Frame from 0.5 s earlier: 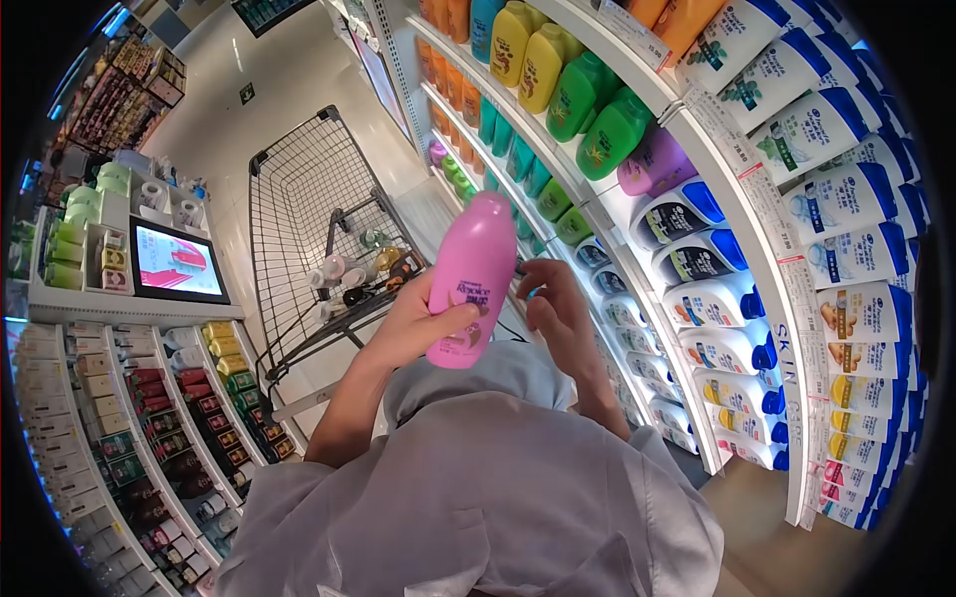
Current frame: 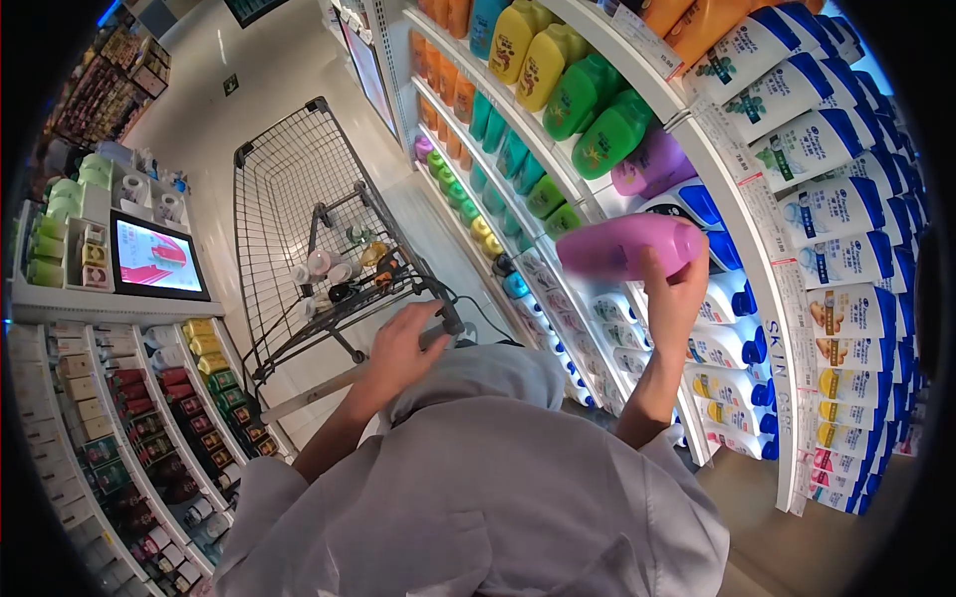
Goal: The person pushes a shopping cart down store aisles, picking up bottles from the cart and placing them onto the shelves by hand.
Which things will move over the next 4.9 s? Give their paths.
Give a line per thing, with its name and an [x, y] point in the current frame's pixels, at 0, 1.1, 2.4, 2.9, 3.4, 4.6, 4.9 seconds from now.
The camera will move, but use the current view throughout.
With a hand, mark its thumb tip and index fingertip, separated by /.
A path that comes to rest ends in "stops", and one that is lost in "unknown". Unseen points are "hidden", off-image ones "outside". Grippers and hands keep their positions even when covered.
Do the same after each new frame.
pink shampoo bottle: [630, 248] [633, 175] [617, 174] [617, 174] hidden hidden hidden
wire shopping cart: [323, 242] [318, 252] [264, 239] [243, 231] [229, 265] [261, 363] [288, 414]
left hand: [446, 342]/[437, 302] [381, 366]/[375, 351] [279, 337]/[269, 331] [268, 327]/[259, 324] [273, 327]/[262, 327] [366, 383]/[360, 389] [388, 408]/[381, 413]
right hand: [643, 248]/[666, 221] [645, 164]/[680, 147] [364, 295]/[365, 274] [344, 269]/[349, 255] [341, 247]/[340, 234] [353, 309]/[349, 301] [357, 337]/[353, 332]

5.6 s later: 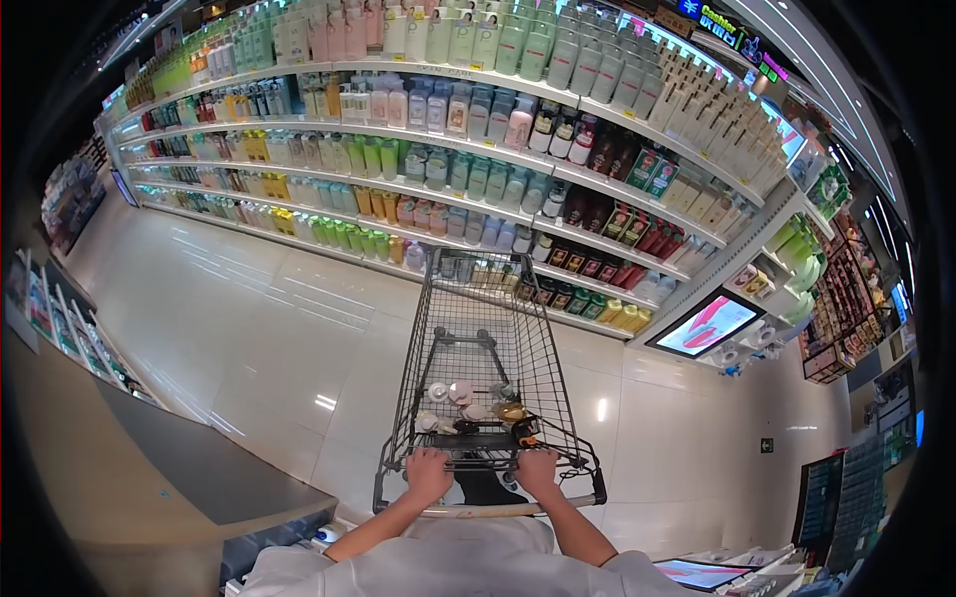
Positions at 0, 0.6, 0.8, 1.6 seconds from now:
wire shopping cart: [476, 376] [409, 321] [395, 308] [334, 270]
left hand: [447, 474]/[449, 462] [397, 419]/[396, 409] [387, 402]/[384, 397] [340, 345]/[337, 336]
right hand: [519, 467]/[521, 465] [465, 390]/[467, 389] [449, 369]/[452, 367] [394, 306]/[395, 302]

